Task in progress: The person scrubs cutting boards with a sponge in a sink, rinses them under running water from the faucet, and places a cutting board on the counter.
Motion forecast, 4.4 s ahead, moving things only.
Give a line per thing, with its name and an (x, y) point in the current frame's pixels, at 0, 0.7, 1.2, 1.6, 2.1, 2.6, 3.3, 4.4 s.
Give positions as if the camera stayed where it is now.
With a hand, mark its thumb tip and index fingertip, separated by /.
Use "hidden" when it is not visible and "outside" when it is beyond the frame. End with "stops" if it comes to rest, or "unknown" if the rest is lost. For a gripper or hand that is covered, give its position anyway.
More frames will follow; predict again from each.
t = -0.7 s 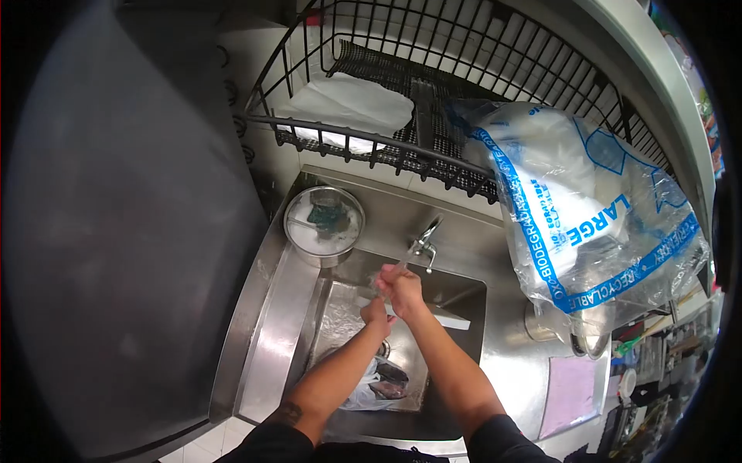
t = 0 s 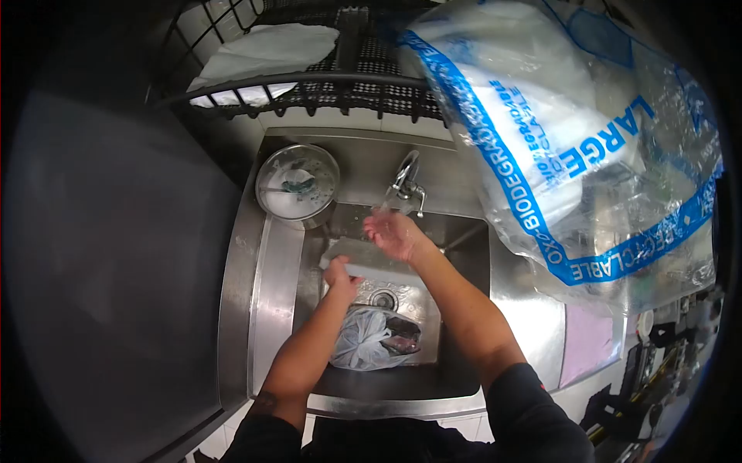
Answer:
white plastic cutting board: (373, 264) (376, 257) (390, 281) (392, 328) (380, 370) (392, 398) (566, 398) (589, 333)
left hand: (346, 255)/(348, 256) (346, 255)/(350, 256) (351, 281)/(351, 278) (347, 344)/(348, 331) (290, 400)/(312, 403) (297, 417)/(315, 416) (535, 423)/(543, 408) (575, 308)/(568, 307)
right hand: (375, 213)/(368, 220) (391, 217)/(384, 214) (445, 253)/(444, 252) (459, 363)/(448, 356) outside/(418, 448) outside/(445, 446) outside/(568, 445) (580, 394)/(576, 396)

